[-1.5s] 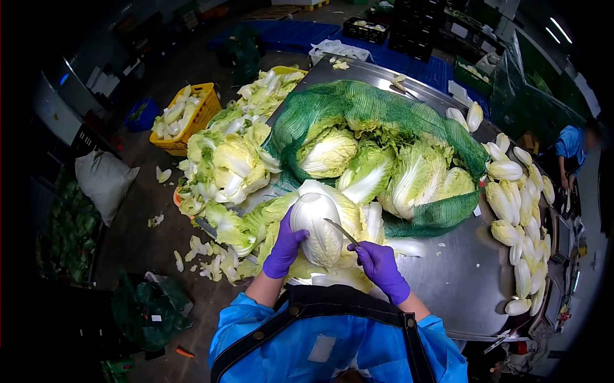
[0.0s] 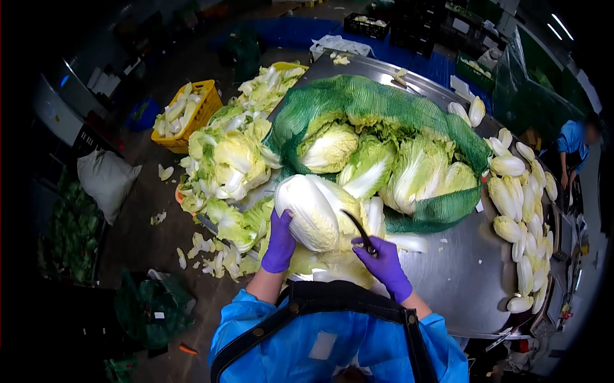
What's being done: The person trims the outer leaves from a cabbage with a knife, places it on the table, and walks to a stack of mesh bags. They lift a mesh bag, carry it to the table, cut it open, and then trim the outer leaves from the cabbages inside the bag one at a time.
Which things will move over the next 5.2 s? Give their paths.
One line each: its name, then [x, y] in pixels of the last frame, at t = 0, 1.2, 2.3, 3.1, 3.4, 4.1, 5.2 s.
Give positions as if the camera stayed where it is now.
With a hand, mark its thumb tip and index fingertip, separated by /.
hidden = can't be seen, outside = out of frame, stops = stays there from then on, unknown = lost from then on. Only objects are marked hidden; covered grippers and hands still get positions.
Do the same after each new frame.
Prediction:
pale napa cabbage: [309, 213] [329, 235] [324, 227] [318, 221] [323, 224] [314, 212] [315, 211]
curved knife with wooden handle: [364, 236] [379, 205] [350, 225] [369, 222] [350, 229] [337, 229] [355, 222]
left hand: [289, 212]/[290, 196] [315, 226]/[320, 209] [304, 213]/[315, 203] [293, 208]/[304, 199] [303, 210]/[314, 202] [303, 208]/[295, 200] [309, 213]/[295, 205]
right hand: [353, 250]/[356, 242] [364, 223]/[367, 220] [351, 231]/[347, 220] [360, 239]/[357, 221] [350, 236]/[347, 221] [342, 241]/[342, 239] [342, 237]/[347, 223]

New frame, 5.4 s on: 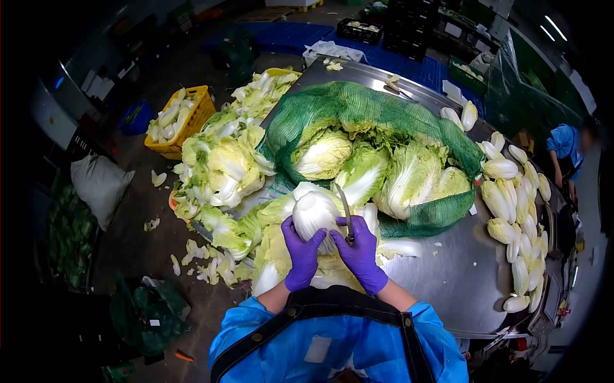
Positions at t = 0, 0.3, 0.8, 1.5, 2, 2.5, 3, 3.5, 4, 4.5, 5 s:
pale napa cabbage: [317, 220] [317, 221] [318, 220] [319, 222] [320, 224] [337, 229] [317, 233] [310, 228] [308, 226] stops
curved knife with wooden handle: [348, 218] [350, 217] [362, 215] [363, 217] [375, 211] [368, 223] [361, 234] [345, 242] stops
left hand: [325, 229]/[298, 216] [328, 232]/[298, 217] [327, 230]/[300, 217] [321, 226]/[299, 216] [300, 218]/[302, 210] [296, 218]/[306, 200] [297, 227]/[308, 214] [300, 235]/[298, 209] [304, 236]/[297, 209] [295, 232]/[291, 208] [291, 227]/[290, 207]
right hand: [333, 234]/[340, 220] [334, 234]/[340, 224] [336, 233]/[344, 224] [340, 232]/[342, 226] [355, 227]/[361, 209] [356, 235]/[341, 228] [364, 243]/[357, 246] [353, 255]/[351, 255] [348, 256]/[348, 254] [348, 255]/[350, 253] [353, 255]/[353, 252]

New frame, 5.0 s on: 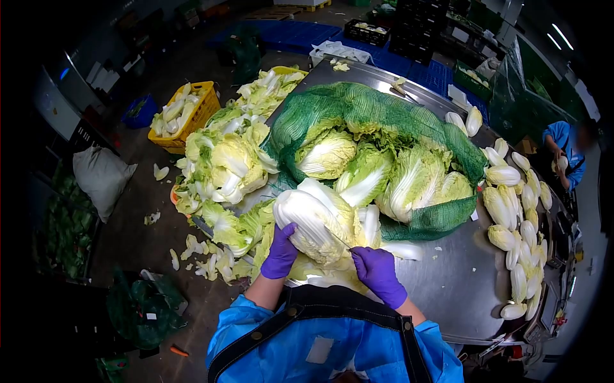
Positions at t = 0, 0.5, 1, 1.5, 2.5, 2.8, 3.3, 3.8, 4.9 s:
pale napa cabbage: [307, 225] [313, 229] [320, 232] [322, 235] [317, 229] [321, 235] [326, 233] [323, 233] [319, 229]
curved knife with wooden handle: [346, 246] [372, 240] [362, 228] [362, 229] [409, 237] [376, 231] [373, 228] [404, 217] [352, 237]
left hand: [293, 226]/[293, 206] [303, 235]/[300, 209] [321, 247]/[310, 210] [320, 246]/[316, 213] [301, 226]/[304, 211] [309, 237]/[313, 214] [324, 246]/[319, 213] [302, 220]/[313, 211] [284, 222]/[311, 211]
right hand: [354, 256]/[355, 253] [355, 250]/[355, 238] [340, 245]/[344, 233] [342, 246]/[346, 241] [378, 236]/[380, 234] [352, 241]/[359, 220] [346, 244]/[348, 230] [374, 230]/[377, 221] [339, 256]/[342, 240]

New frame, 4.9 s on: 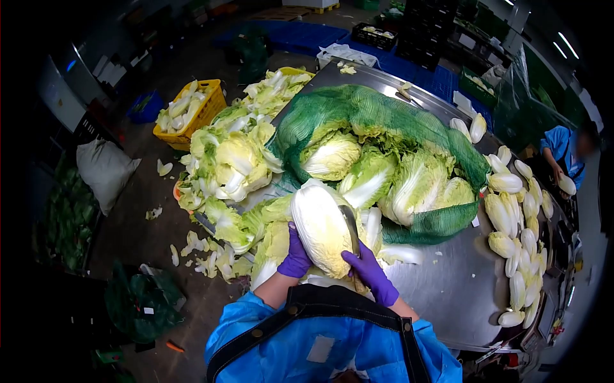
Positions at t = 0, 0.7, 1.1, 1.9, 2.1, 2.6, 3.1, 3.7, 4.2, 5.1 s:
pale napa cabbage: [321, 229] [313, 222] [312, 221] [309, 221] [312, 225] [320, 230] [321, 230] [313, 229] [361, 224] [490, 257]
curved knife with wooden handle: [354, 237] [337, 244] [338, 246] [344, 250] [363, 239] [361, 228] [363, 228] [403, 220] [389, 242] [484, 282]
left hand: [287, 221]/[314, 211] [312, 242]/[302, 212] [311, 240]/[301, 212] [293, 225]/[297, 209] [300, 234]/[301, 211] [323, 252]/[314, 211] [326, 252]/[315, 211] [284, 218]/[305, 207] [319, 229]/[334, 210] [342, 222]/[354, 218]
right hand: [341, 256]/[344, 241] [342, 259]/[339, 255] [341, 260]/[338, 255] [351, 261]/[350, 256] [348, 253]/[350, 241] [339, 247]/[343, 234] [343, 240]/[345, 232] [374, 238]/[378, 226] [372, 261]/[371, 241] [481, 278]/[479, 269]

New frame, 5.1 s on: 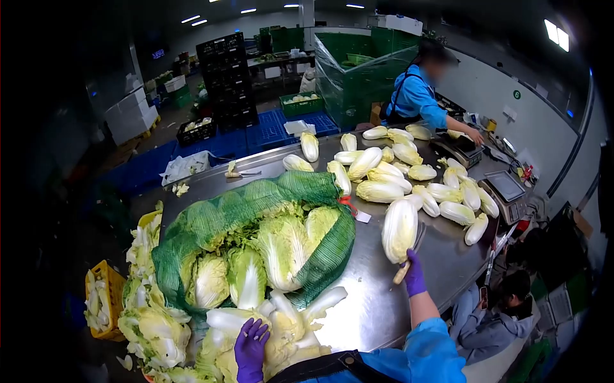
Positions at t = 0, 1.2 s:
pale napa cabbage: [400, 230] [406, 206]
curved knife with wooden handle: [413, 251] [387, 282]
pile of loose cabbage leaves: [272, 340] [255, 350]
left hand: [242, 333]/[251, 320] [307, 341]/[298, 322]
right hand: [407, 253]/[400, 248] [377, 286]/[377, 288]

